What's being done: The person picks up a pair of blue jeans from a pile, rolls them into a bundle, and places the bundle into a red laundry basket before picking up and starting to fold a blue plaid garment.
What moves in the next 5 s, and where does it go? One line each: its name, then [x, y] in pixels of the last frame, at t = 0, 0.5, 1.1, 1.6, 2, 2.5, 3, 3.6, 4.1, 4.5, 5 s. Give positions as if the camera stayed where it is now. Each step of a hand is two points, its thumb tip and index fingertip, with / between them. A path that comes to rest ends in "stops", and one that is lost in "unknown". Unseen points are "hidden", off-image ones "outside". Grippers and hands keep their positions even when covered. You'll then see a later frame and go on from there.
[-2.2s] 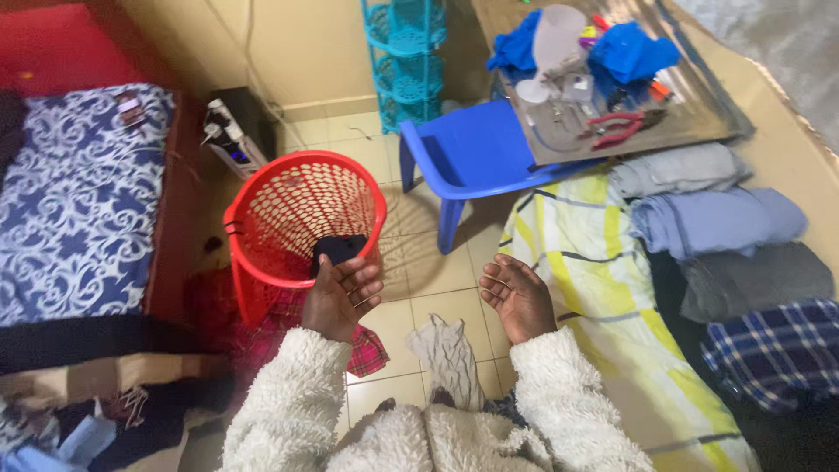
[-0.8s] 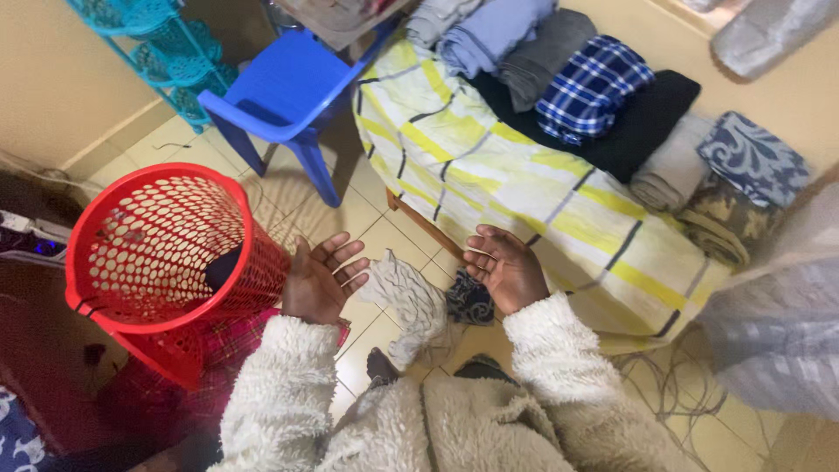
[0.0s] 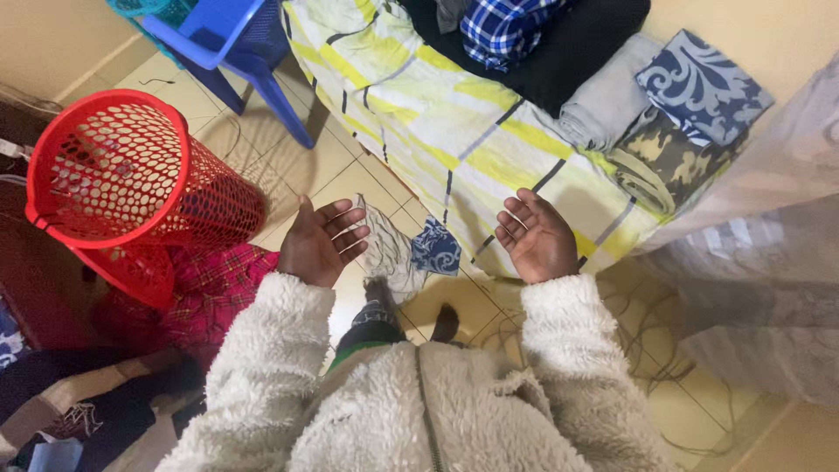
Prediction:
blue plaid shirt: [509, 29] [509, 29] [509, 29] [509, 29] [509, 29] [509, 29] [524, 14] outside [441, 46] [395, 84] [322, 143]
left hand: [299, 200]/[344, 208] [313, 194]/[355, 205] [294, 169]/[338, 177] [224, 117]/[293, 98] [246, 69]/[322, 76] [283, 85]/[334, 94] [280, 79]/[329, 94] [390, 105]/[363, 60] [361, 101]/[362, 89] [287, 101]/[300, 107] [237, 168]/[251, 154]
right hand: [537, 204]/[525, 199] [542, 204]/[527, 202] [525, 175]/[513, 172] [465, 156]/[454, 145] [489, 108]/[473, 105] [502, 71]/[499, 60] [470, 80]/[495, 67] [475, 42]/[421, 57] [467, 95]/[452, 93] [448, 86]/[478, 81] [380, 106]/[369, 96]

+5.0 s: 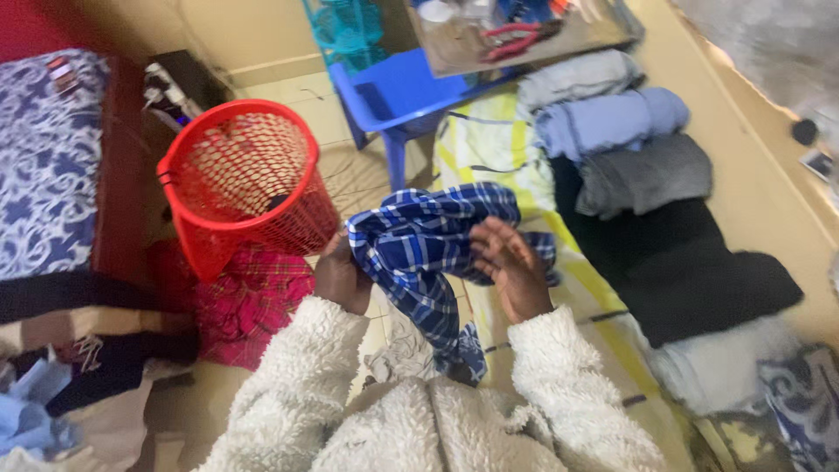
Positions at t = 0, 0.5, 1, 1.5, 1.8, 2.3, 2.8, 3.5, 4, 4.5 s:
blue plaid shirt: [433, 249] [348, 271] [312, 288] [274, 277] [278, 281] [253, 278] [254, 280] [268, 290] [290, 287] [285, 301]
left hand: [353, 228]/[370, 222] [290, 256]/[302, 257] [245, 291]/[256, 292] [253, 297]/[230, 277] [259, 299]/[236, 276] [220, 289]/[224, 273] [207, 296]/[241, 275] [189, 309]/[207, 295] [296, 312]/[274, 285] [246, 300]/[236, 285]
right hand: [497, 247]/[489, 224] [363, 310]/[366, 255] [335, 287]/[337, 286] [276, 305]/[279, 298] [287, 303]/[290, 294] [293, 285]/[300, 249] [272, 325]/[273, 287] [319, 261]/[319, 243] [303, 270]/[293, 248] [302, 280]/[301, 257]

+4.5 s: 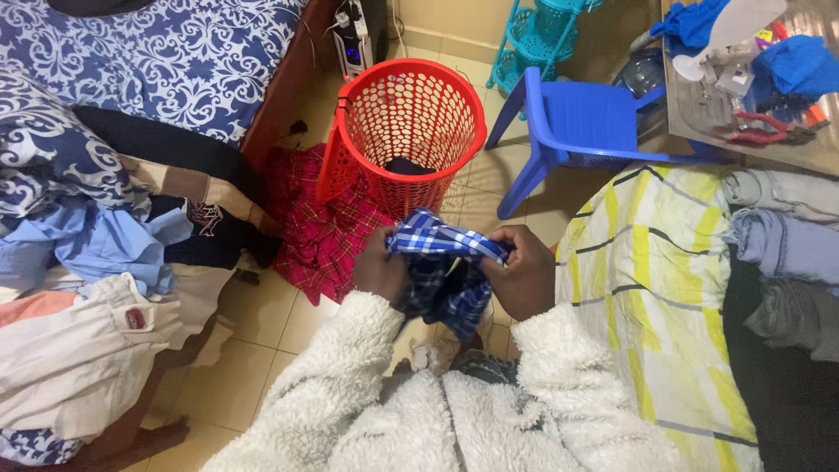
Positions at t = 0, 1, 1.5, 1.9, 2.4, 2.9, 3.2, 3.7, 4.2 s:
blue plaid shirt: [443, 266] [402, 278] [412, 266] [418, 269] [469, 268] [464, 290] [440, 260] [425, 236] [435, 204]
left hand: [399, 246]/[395, 228] [370, 235]/[387, 230] [358, 228]/[410, 236] [336, 233]/[356, 246] [443, 296]/[435, 237] [443, 268]/[446, 246] [426, 234]/[439, 236] [416, 201]/[424, 199] [448, 247]/[429, 207]
right hand: [483, 258]/[496, 239] [473, 256]/[481, 244] [438, 283]/[461, 232] [498, 234]/[496, 237] [487, 235]/[487, 224] [479, 244]/[473, 230] [479, 249]/[472, 223] [447, 226]/[443, 225] [423, 204]/[420, 203]

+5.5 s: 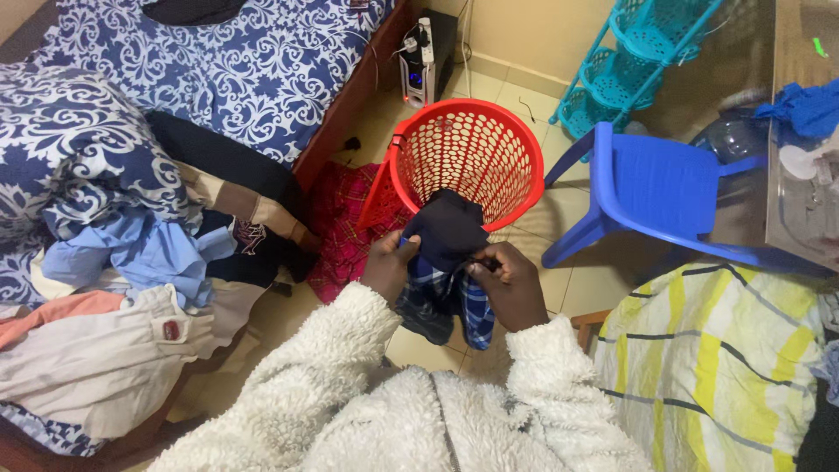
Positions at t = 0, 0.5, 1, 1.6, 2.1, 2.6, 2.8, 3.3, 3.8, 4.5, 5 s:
blue plaid shirt: [446, 269] [449, 305] [454, 297] [461, 305] [444, 318] [455, 311] [451, 322] [448, 330] [437, 322] [429, 324] [425, 298]
left hand: [419, 237]/[428, 238] [442, 269]/[438, 247] [458, 289]/[455, 266] [455, 290]/[457, 272] [445, 280]/[448, 269] [448, 296]/[446, 283] [453, 293]/[449, 279] [443, 298]/[442, 285] [432, 289]/[432, 272] [427, 278]/[424, 275] [392, 241]/[392, 241]
right hand: [471, 269]/[475, 262] [468, 268]/[471, 261] [466, 276]/[473, 269] [486, 258]/[494, 242] [460, 285]/[452, 258] [463, 286]/[455, 269] [464, 284]/[454, 270] [456, 292]/[452, 282] [433, 297]/[433, 279] [436, 283]/[434, 271] [447, 265]/[456, 266]

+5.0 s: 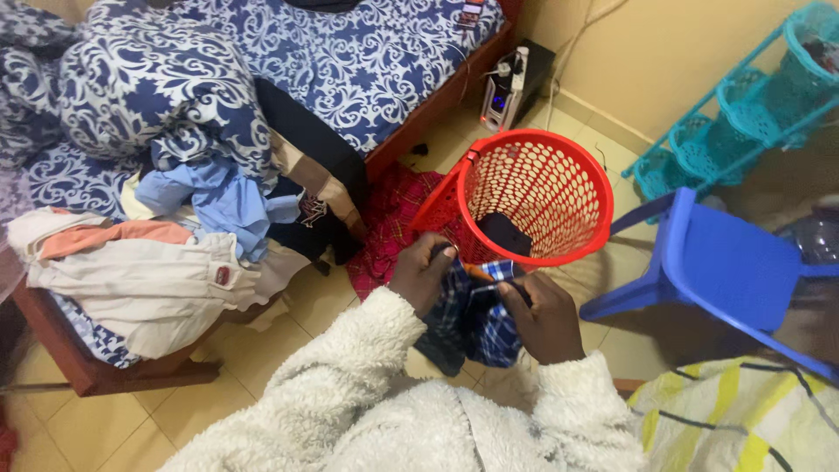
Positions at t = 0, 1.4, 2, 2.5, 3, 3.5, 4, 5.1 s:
blue plaid shirt: [472, 315] [487, 318] [483, 310] [465, 331] [464, 330] [465, 326] [474, 335] [485, 302]
left hand: [452, 250]/[451, 250] [473, 303]/[472, 294] [479, 294]/[473, 291] [479, 292]/[481, 293] [482, 306]/[475, 304] [482, 303]/[474, 306] [487, 316]/[482, 310] [486, 303]/[485, 280]
right hand: [503, 288]/[511, 291] [519, 284]/[522, 278] [516, 292]/[529, 270] [488, 298]/[494, 290] [494, 305]/[490, 293] [493, 301]/[485, 293] [495, 292]/[495, 289] [551, 278]/[551, 270]

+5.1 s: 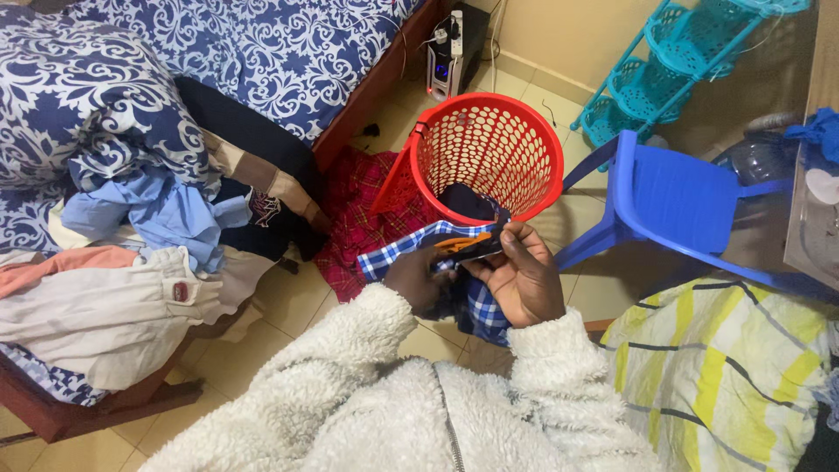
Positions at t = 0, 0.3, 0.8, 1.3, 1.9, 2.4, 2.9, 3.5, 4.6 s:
blue plaid shirt: [452, 273] [462, 282] [440, 283] [449, 282] [455, 281] [455, 285] [450, 290] [431, 300] [428, 317]
left hand: [454, 274]/[450, 252] [446, 270]/[446, 267] [441, 268]/[438, 261] [438, 264]/[435, 257] [443, 269]/[429, 254] [447, 290]/[432, 276] [448, 273]/[437, 273] stops
right hand: [509, 237]/[508, 230] [526, 231]/[531, 218] [458, 257]/[458, 268] [480, 245]/[478, 250] [514, 232]/[499, 232] [519, 232]/[504, 232] [500, 237]/[491, 244] [449, 262]/[448, 275] [447, 292]/[443, 294]

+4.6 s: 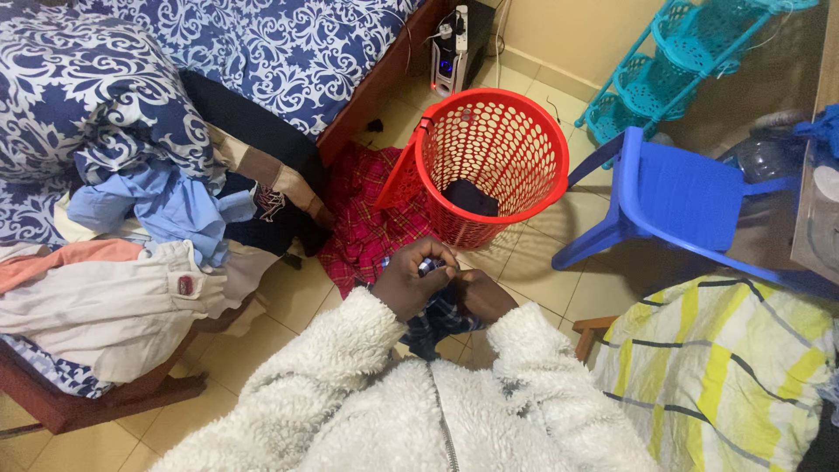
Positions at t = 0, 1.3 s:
blue plaid shirt: [433, 315] [433, 297]
left hand: [451, 273]/[449, 269] [448, 288]/[430, 280]
right hand: [450, 290]/[446, 292] [448, 265]/[453, 280]

